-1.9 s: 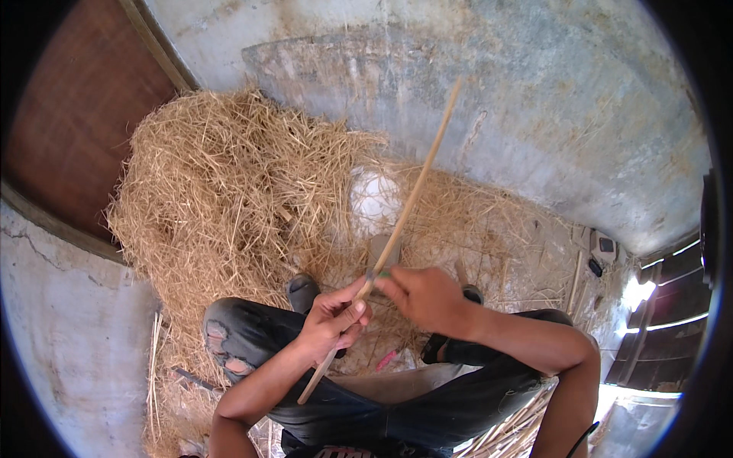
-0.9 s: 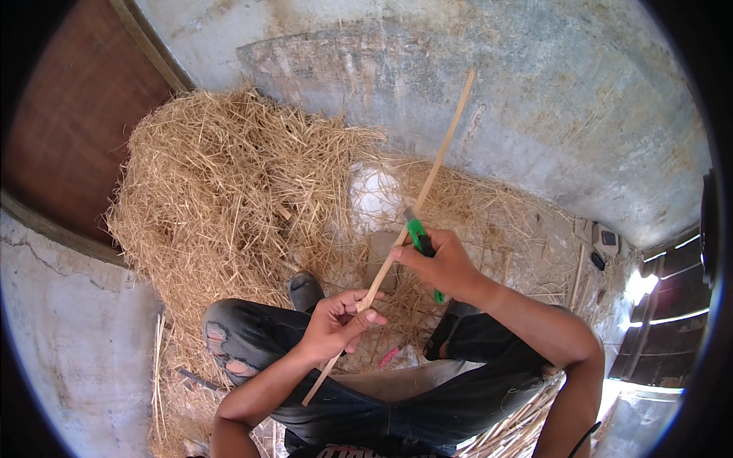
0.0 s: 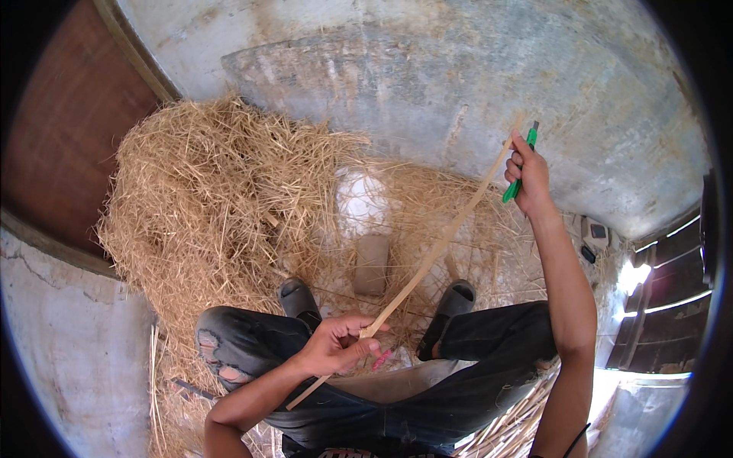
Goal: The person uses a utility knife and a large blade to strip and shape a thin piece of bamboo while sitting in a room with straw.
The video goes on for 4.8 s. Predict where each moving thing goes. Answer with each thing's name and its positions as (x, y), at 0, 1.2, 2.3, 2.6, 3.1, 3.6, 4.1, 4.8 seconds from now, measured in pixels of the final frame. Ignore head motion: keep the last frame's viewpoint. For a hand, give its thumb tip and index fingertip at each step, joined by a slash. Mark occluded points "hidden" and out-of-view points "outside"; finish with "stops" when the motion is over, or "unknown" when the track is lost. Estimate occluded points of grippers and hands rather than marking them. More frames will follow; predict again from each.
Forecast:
thin bamboo strip: (423, 270) (382, 251) (375, 240) (372, 242) (369, 244) (357, 255) (374, 244) (354, 249)
green utility knife: (523, 161) (411, 241) (378, 289) (375, 296) (372, 303) (368, 297) (402, 231) (364, 289)
left hand: (375, 345)/(387, 326) (349, 319)/(360, 287) (361, 315)/(358, 288) (364, 315)/(357, 283) (365, 318)/(357, 283) (358, 317)/(352, 283) (361, 327)/(355, 293) (354, 315)/(347, 282)
right hand: (516, 132)/(512, 147) (402, 246)/(416, 246) (371, 299)/(392, 293) (366, 307)/(387, 302) (366, 314)/(387, 311) (360, 309)/(380, 302) (385, 246)/(404, 247) (356, 303)/(374, 290)

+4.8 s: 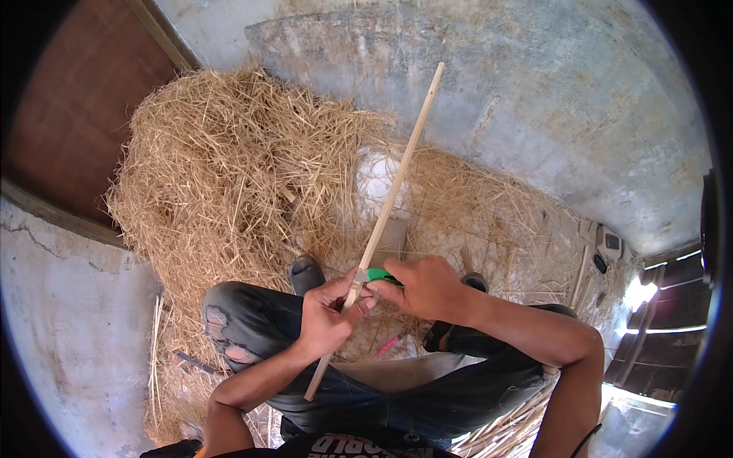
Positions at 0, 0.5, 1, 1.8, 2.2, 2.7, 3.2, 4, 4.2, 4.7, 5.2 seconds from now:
thin bamboo strip: (377, 234) (416, 249) (399, 234) (412, 262) (433, 268) (422, 263) (387, 295) (353, 290) (373, 304) (361, 294) (379, 305)
green utility knife: (384, 276) (518, 141) (394, 290) (495, 174) (544, 166) (500, 172) (447, 222) (414, 233) (494, 162) (392, 284) (521, 147)
left hand: (370, 302)/(367, 268) (379, 327)/(382, 294) (373, 307)/(378, 280) (376, 325)/(384, 299) (376, 336)/(391, 308) (376, 322)/(382, 325) (380, 303)/(386, 309) (364, 284)/(371, 257) (374, 308)/(385, 279) (365, 296)/(374, 267) (378, 319)/(385, 289)
right hand: (375, 290)/(393, 278) (512, 147)/(511, 167) (388, 302)/(411, 297) (489, 166)/(496, 183) (547, 139)/(528, 152) (483, 159)/(472, 174) (421, 224)/(417, 241) (407, 238)/(430, 238) (478, 159)/(487, 175) (382, 296)/(407, 287) (515, 147)/(516, 172)

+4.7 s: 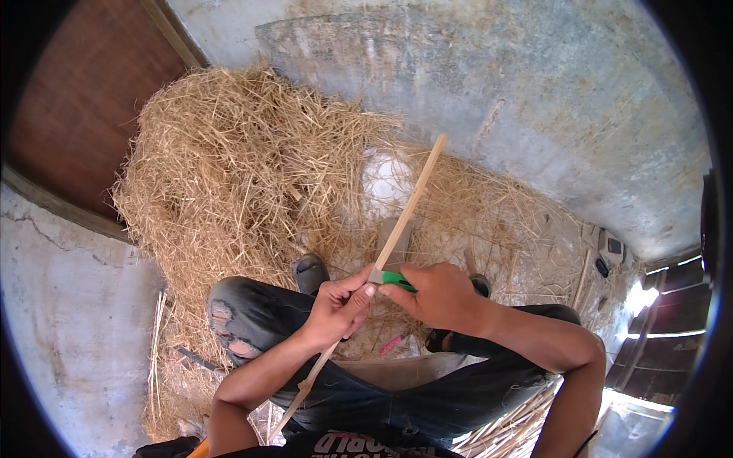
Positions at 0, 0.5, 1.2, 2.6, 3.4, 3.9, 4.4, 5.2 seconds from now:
thin bamboo strip: (366, 289) (384, 301) (359, 294) (369, 291) (363, 290) (366, 294) (375, 292) (374, 284)
green utility knife: (397, 279) (524, 149) (417, 225) (502, 163) (398, 265) (407, 253) (504, 160) (414, 267)
left hand: (370, 291)/(380, 263) (383, 314)/(390, 284) (371, 296)/(372, 271) (374, 302)/(379, 272) (364, 282)/(382, 270) (366, 291)/(385, 278) (367, 298)/(389, 285) (370, 287)/(390, 272)
right hand: (387, 291)/(411, 283) (518, 148)/(519, 173) (409, 239)/(424, 239) (493, 163)/(496, 181) (392, 267)/(408, 264) (405, 249)/(419, 246) (492, 155)/(485, 180) (403, 276)/(426, 280)

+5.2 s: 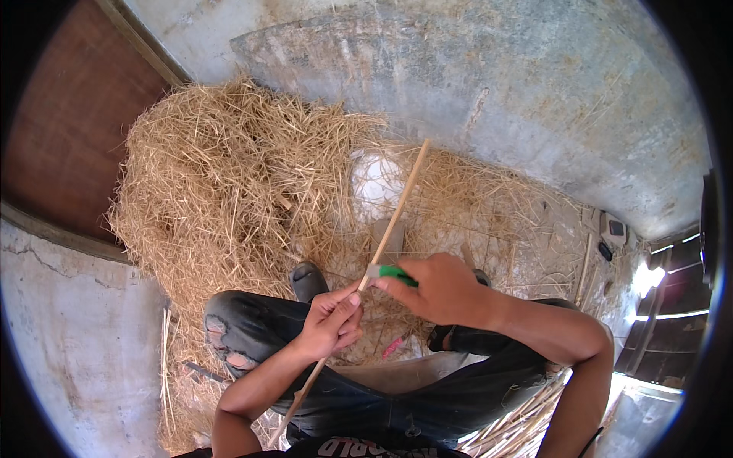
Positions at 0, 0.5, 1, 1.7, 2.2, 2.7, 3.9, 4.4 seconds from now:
thin bamboo strip: (359, 293) (364, 303) (349, 297) (358, 302) (360, 302) (367, 309) (359, 304) (359, 307)
green utility knife: (396, 274) (453, 183) (395, 252) (506, 154) (458, 181) (461, 191) (424, 208) (442, 189)
left hand: (354, 296)/(375, 280) (356, 309)/(377, 291) (350, 297)/(367, 279) (350, 310)/(372, 294) (354, 309)/(375, 290) (364, 318)/(378, 291) (356, 312)/(370, 289) (364, 316)/(369, 286)
right hand: (384, 284)/(411, 286) (434, 195)/(449, 210) (388, 252)/(409, 253) (495, 147)/(501, 167) (457, 185)/(457, 198) (463, 184)/(464, 201) (429, 208)/(442, 224) (438, 199)/(445, 212)

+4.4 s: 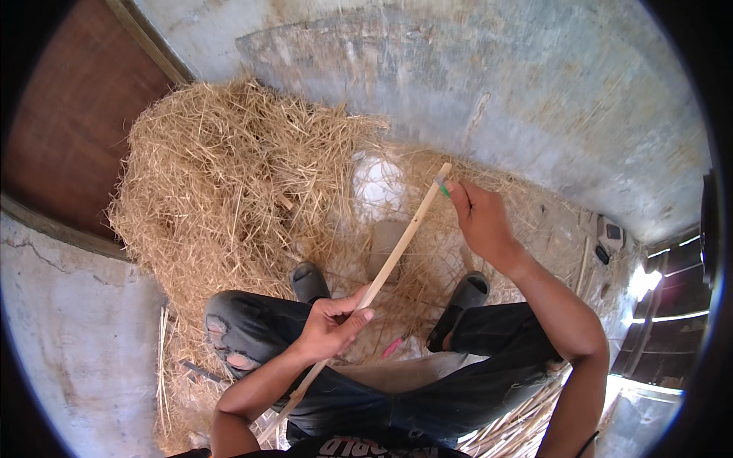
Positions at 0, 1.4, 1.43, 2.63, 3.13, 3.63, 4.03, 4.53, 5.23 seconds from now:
thin bamboo strip: (363, 306) (363, 300) (363, 299) (357, 297) (356, 298) (362, 296) (343, 287) (313, 273) (374, 295)
green utility knife: (447, 190) (442, 181) (433, 193) (411, 218) (387, 264) (416, 254) (397, 306) (475, 335) (415, 248)
left hand: (368, 315)/(373, 285) (361, 309)/(373, 283) (361, 308)/(374, 283) (358, 304)/(372, 281) (345, 296)/(371, 278) (362, 303)/(369, 274) (346, 285)/(350, 261) (310, 263)/(314, 240) (372, 297)/(389, 277)
right hand: (443, 200)/(449, 213) (435, 190)/(441, 204) (433, 193)/(439, 207) (417, 215)/(425, 229) (394, 259)/(404, 269) (387, 269)/(404, 268) (388, 316)/(389, 307) (485, 362)/(485, 350) (388, 261)/(391, 265)

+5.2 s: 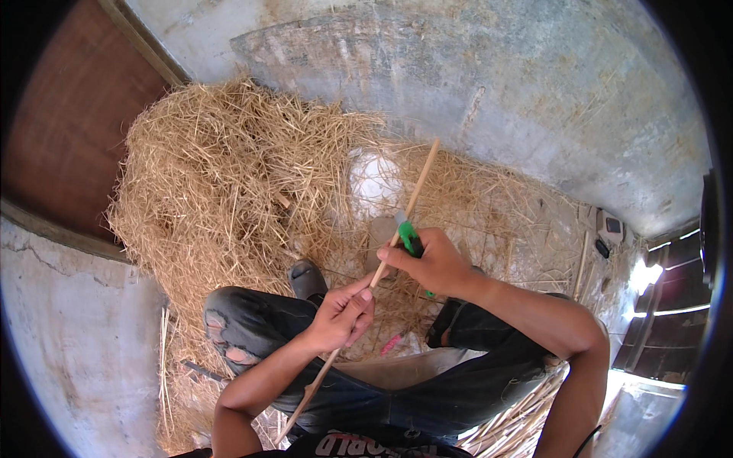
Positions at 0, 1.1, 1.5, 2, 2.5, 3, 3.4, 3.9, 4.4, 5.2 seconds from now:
thin bamboo strip: (370, 290) (434, 222) (413, 210) (413, 209) (410, 205) (411, 201) (425, 201) (363, 182) (412, 204) (397, 195)
green utility knife: (411, 242) (502, 142) (432, 184) (440, 171) (414, 204) (399, 255) (420, 236) (391, 321) (434, 182) (426, 215)
left hand: (368, 292)/(386, 272) (366, 309)/(378, 285) (361, 303)/(365, 278) (362, 303)/(367, 278) (362, 300)/(368, 274) (359, 298)/(367, 274) (361, 297)/(364, 271) (341, 273)/(340, 254) (363, 291)/(365, 269) (362, 288)/(364, 264)
right hand: (384, 254)/(387, 260) (500, 140)/(503, 162) (439, 183)/(459, 204) (440, 176)/(454, 200) (416, 205)/(432, 222) (394, 242)/(417, 274) (393, 248)/(409, 254) (386, 328)/(390, 313) (439, 189)/(450, 206) (408, 216)/(415, 240)

